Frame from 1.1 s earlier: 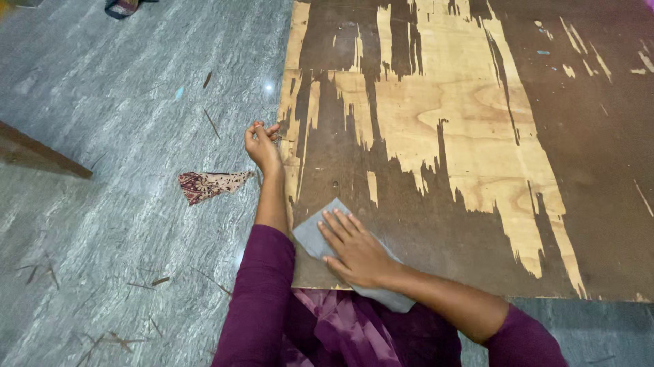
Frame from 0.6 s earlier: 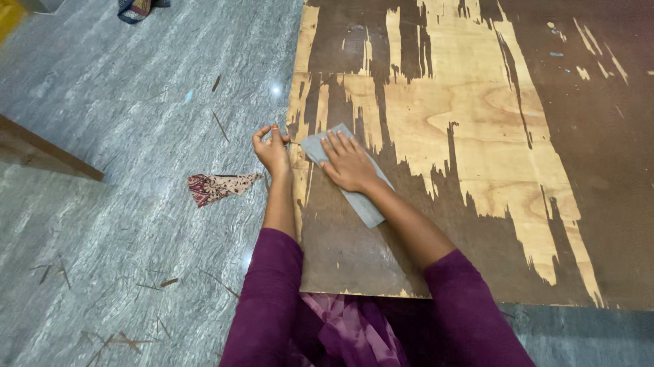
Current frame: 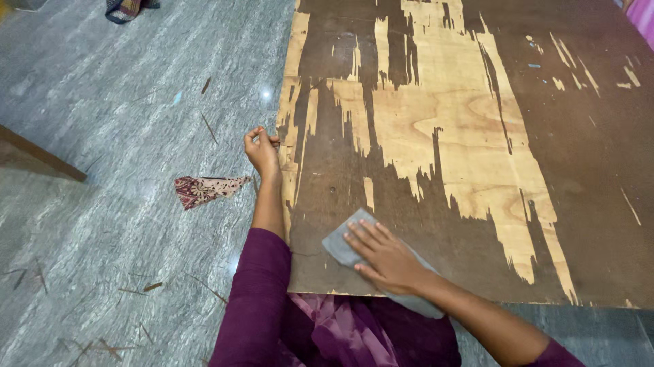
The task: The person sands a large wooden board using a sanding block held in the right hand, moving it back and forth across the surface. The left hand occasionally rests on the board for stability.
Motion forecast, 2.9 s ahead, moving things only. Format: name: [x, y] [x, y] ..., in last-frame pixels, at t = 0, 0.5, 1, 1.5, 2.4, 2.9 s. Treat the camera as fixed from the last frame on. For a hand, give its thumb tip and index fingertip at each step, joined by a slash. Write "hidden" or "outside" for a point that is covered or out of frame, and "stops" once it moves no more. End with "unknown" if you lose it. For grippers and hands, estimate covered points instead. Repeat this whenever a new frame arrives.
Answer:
gray sandpaper sheet: [382, 264] [363, 191] [355, 260] [370, 193] [354, 248] [340, 181]
left hand: [262, 129]/[262, 130] [265, 133]/[263, 129] [266, 132]/[262, 131] [264, 131]/[263, 131] [264, 129]/[268, 132] [283, 132]/[277, 128]
right hand: [356, 266]/[347, 233] [332, 180]/[343, 149] [324, 271]/[311, 237] [346, 178]/[347, 153] [318, 254]/[304, 226] [314, 166]/[319, 141]

